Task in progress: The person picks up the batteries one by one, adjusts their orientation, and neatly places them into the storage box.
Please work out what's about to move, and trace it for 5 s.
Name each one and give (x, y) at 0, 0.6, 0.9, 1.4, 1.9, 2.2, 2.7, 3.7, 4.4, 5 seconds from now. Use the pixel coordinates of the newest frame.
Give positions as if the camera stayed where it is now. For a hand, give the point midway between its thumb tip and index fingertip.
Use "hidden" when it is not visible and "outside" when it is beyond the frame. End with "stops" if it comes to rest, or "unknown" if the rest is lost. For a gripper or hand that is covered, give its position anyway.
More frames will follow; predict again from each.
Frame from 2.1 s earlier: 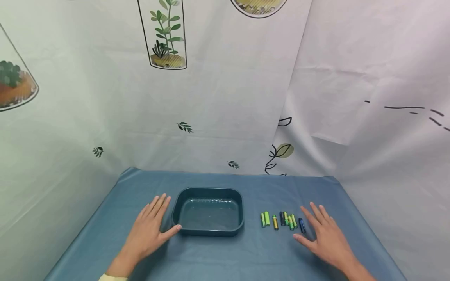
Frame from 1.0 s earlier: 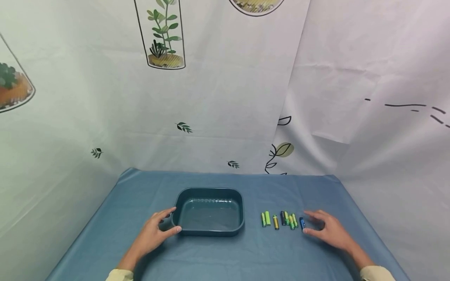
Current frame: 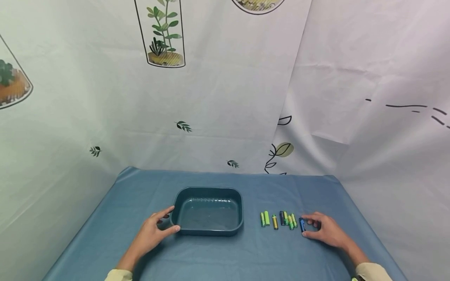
blue and black battery: (302, 226) (302, 222) (298, 211) (277, 198) (252, 191) (237, 190) (216, 190) (189, 201) (183, 205) (182, 208)
right hand: (300, 229) (300, 225) (295, 215) (274, 202) (248, 195) (232, 193) (212, 194) (184, 204) (177, 208) (177, 211)

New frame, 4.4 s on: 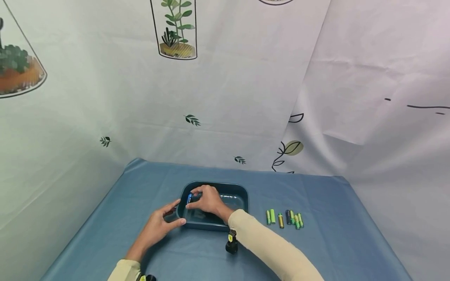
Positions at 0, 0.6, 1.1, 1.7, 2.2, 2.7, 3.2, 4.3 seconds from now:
right hand: (183, 202) (183, 205) (184, 207) (184, 206) (195, 202) (242, 198) (290, 206) (301, 218)

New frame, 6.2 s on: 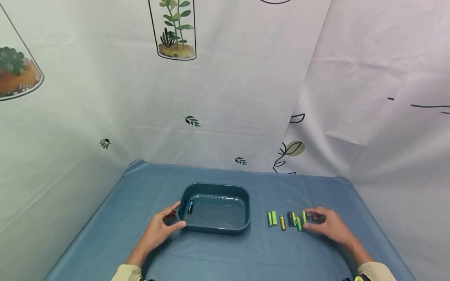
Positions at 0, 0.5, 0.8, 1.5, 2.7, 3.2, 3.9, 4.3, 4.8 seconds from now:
yellow-green battery: (304, 217) (297, 205) (288, 199) (258, 188) (214, 190) (205, 194) (196, 198) (196, 200) (196, 203)
right hand: (302, 220) (295, 209) (286, 204) (254, 192) (210, 194) (200, 198) (191, 202) (190, 203) (190, 206)

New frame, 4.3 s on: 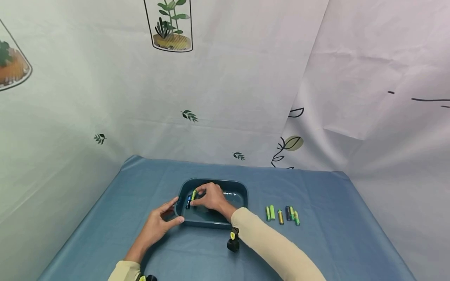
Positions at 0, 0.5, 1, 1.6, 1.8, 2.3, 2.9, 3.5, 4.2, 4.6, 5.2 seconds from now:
right hand: (188, 199) (188, 202) (187, 204) (197, 196) (210, 192) (245, 195) (287, 206) (296, 217) stops

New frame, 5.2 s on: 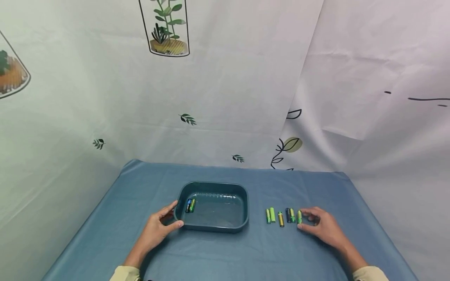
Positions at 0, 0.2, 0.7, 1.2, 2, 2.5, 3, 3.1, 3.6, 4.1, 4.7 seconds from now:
bright green battery: (300, 217) (299, 215) (286, 201) (264, 191) (230, 185) (211, 188) (204, 192) (203, 192) (200, 195) (198, 202) (196, 205)
right hand: (297, 221) (296, 218) (283, 205) (260, 194) (225, 188) (207, 192) (199, 195) (198, 194) (194, 199) (192, 205) (190, 208)

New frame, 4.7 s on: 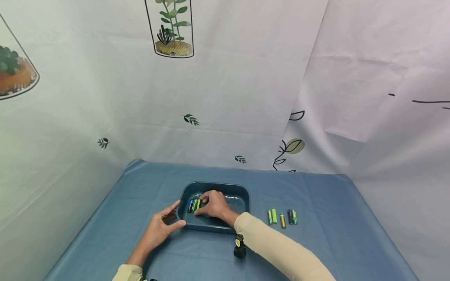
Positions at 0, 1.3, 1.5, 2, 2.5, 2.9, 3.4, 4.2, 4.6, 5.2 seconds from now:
right hand: (192, 208) (207, 196) (216, 193) (254, 199) (288, 212) (295, 218) (294, 218) (292, 221) (293, 220) (292, 213)

